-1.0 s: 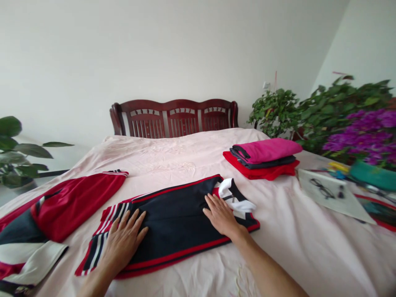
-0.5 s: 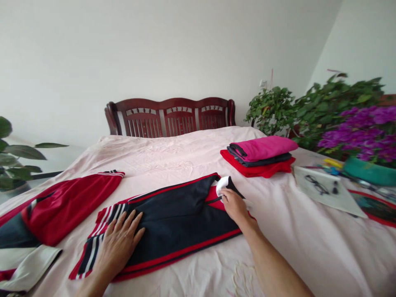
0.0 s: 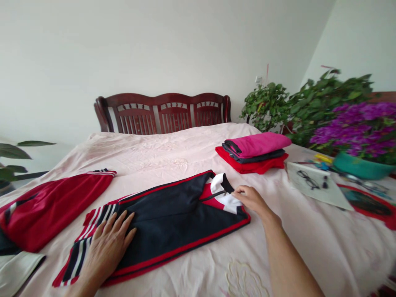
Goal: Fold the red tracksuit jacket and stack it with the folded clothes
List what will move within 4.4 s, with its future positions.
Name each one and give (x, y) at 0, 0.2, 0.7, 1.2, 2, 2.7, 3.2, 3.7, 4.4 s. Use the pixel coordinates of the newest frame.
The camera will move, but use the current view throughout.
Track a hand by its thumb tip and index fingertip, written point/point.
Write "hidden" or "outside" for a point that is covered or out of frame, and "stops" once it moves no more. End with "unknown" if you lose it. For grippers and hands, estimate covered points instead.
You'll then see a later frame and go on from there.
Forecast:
red tracksuit jacket with navy sleeves: (161, 224) (162, 224) (165, 223) (166, 221) (167, 217) stops
right hand: (233, 192)/(235, 196) (236, 194)/(235, 196) (231, 187)/(231, 186) unknown

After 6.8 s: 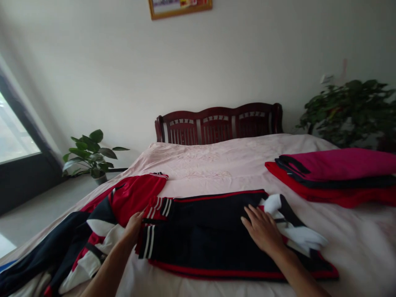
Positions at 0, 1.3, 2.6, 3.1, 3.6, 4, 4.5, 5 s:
red tracksuit jacket with navy sleeves: (223, 234) (225, 237) (228, 238) (226, 235) (221, 236) (224, 235) (234, 235) (244, 236)
left hand: (151, 211)/(151, 217) (158, 222)/(151, 215) (147, 213)/(154, 216) unknown
right hand: (244, 218)/(245, 208) (244, 219)/(244, 210) (172, 206)/(170, 202) (160, 223)/(164, 220) (166, 219)/(173, 205) (177, 226)/(179, 212) (199, 199)/(183, 197) (222, 205)/(219, 206)

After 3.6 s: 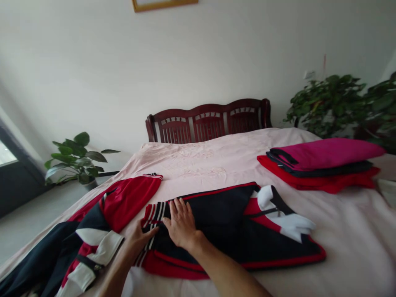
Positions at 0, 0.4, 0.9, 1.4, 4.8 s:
red tracksuit jacket with navy sleeves: (220, 229) (222, 229) (233, 228) (244, 228) (211, 229)
left hand: (159, 225)/(151, 220) (158, 222)/(154, 214) (190, 205)/(184, 187) (231, 228)/(237, 211) (207, 197)/(201, 189)
right hand: (164, 218)/(170, 204) (175, 224)/(177, 210) (195, 196)/(180, 195) (218, 200)/(216, 201) (218, 195)/(198, 198)

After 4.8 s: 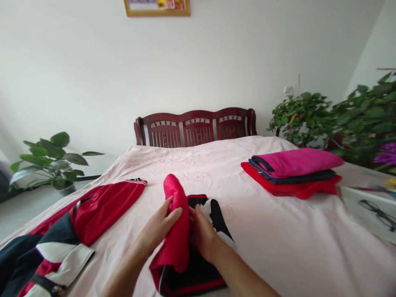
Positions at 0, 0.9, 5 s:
red tracksuit jacket with navy sleeves: (186, 239) (206, 238) (289, 154)
left hand: (183, 206)/(180, 197) outside/(243, 252) (186, 245)/(190, 237)
right hand: (197, 203)/(178, 206) (192, 209)/(190, 199) (267, 162)/(265, 160)

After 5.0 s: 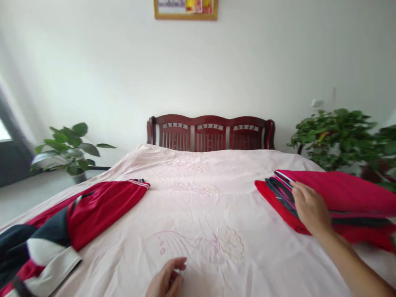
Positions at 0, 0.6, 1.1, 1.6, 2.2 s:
red tracksuit jacket with navy sleeves: (337, 192) (309, 198) stops
red, white and navy jacket with badge: (65, 229) (65, 229) (60, 238) (71, 233) (169, 251)
left hand: (181, 276)/(186, 264) (168, 286)/(181, 271) (83, 259)/(76, 240) (84, 229)/(91, 214) outside/(175, 267)
right hand: (292, 189)/(288, 185) (223, 247)/(220, 232) (223, 244)/(220, 232) (223, 245)/(220, 233) (229, 243)/(223, 236)

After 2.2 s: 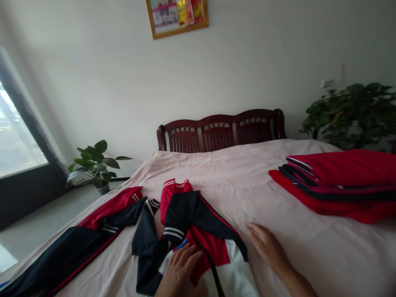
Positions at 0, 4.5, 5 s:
red, white and navy jacket with badge: (195, 243) (236, 244) (252, 238)
left hand: (196, 283)/(203, 253) (180, 246)/(175, 227) (174, 239)/(166, 246)
right hand: (249, 229)/(244, 224) (282, 176)/(272, 175) unknown

